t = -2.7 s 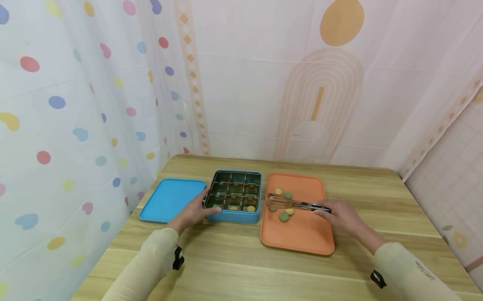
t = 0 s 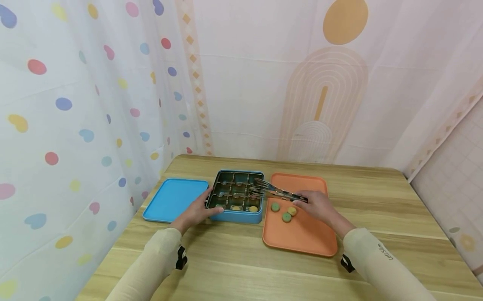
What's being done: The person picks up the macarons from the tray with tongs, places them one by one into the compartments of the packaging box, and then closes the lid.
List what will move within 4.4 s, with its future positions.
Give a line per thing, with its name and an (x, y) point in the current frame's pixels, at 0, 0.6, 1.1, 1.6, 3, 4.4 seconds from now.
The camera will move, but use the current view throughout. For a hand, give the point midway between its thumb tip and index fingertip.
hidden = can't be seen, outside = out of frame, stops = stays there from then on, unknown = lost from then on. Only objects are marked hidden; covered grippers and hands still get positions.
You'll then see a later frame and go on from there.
metal tongs: (279, 192) (282, 193) (289, 194) (305, 198) (324, 212) (319, 212)
right hand: (281, 198) (283, 199) (290, 201) (306, 204) (326, 218) (322, 216)

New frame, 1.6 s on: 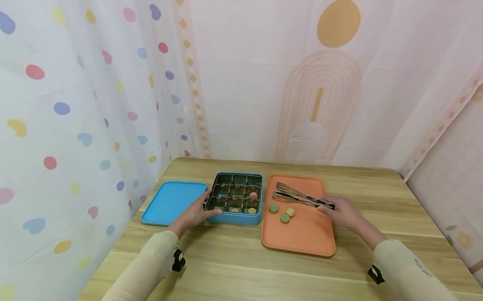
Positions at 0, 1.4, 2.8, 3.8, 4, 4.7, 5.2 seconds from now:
metal tongs: (303, 198) (322, 213) (318, 213) (314, 205) (314, 203) (301, 195) (286, 192)
yellow macaron: (290, 212) (290, 212) (292, 209) (289, 200) (288, 198) (276, 189) (262, 187)
right hand: (305, 204) (325, 218) (321, 217) (318, 210) (316, 208) (304, 202) (290, 200)

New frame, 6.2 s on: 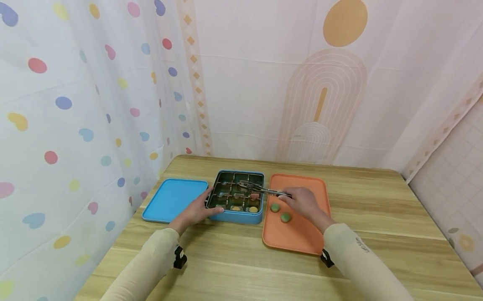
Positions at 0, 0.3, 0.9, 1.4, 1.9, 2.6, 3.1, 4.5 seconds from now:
metal tongs: (265, 190) (262, 190) (263, 191) (262, 191) (265, 192) (288, 193) (300, 198) (314, 217)
yellow macaron: (243, 185) (239, 196) stops
right hand: (267, 197) (266, 199) (266, 200) (266, 199) (268, 200) (288, 202) (300, 205) (315, 219)

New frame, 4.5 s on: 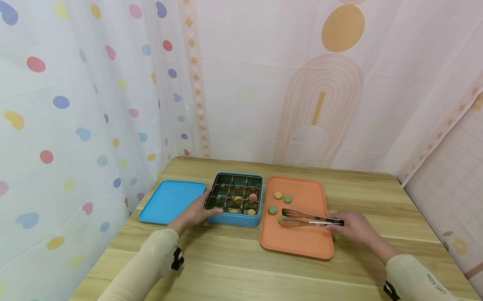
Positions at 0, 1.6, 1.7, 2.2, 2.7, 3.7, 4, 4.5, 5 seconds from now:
metal tongs: (312, 220) (315, 217) (314, 217) (314, 215) (306, 206) (272, 191) (258, 187) (243, 190) (250, 184)
green macaron: (282, 220) (289, 214) (289, 214) (289, 212) (281, 200) (249, 185) (237, 181) (221, 197) (221, 197)
right hand: (313, 221) (317, 221) (318, 221) (317, 219) (308, 211) (272, 198) (261, 197) (247, 196) (252, 191)

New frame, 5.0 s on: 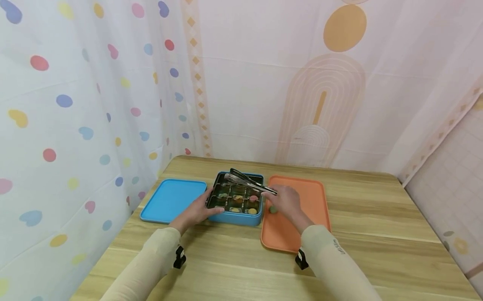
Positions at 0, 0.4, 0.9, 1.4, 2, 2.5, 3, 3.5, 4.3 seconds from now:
metal tongs: (251, 183) (266, 180) (282, 187) (294, 193) (299, 202) (300, 208) stops
green macaron: (273, 209) (273, 209) (273, 209) (273, 209) (273, 209) (273, 209) (273, 209) (278, 203) (279, 201)
right hand: (254, 190) (265, 192) (278, 199) (292, 201) (298, 211) (300, 215) (300, 218) (302, 216) (304, 215)

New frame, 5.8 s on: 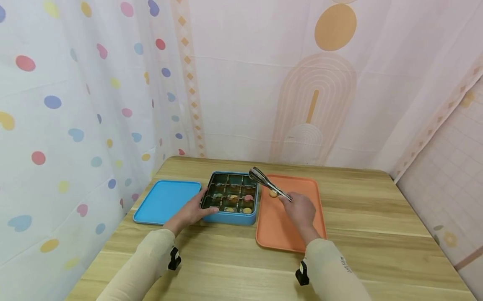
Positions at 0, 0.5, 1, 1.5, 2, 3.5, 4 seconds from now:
metal tongs: (271, 186) (265, 189) (266, 188) (277, 184) (289, 188) (302, 206) (303, 206)
green macaron: (254, 174) (249, 178) (249, 186) stops
right hand: (269, 198) (264, 201) (264, 202) (272, 200) (284, 203) (303, 219) (304, 219)

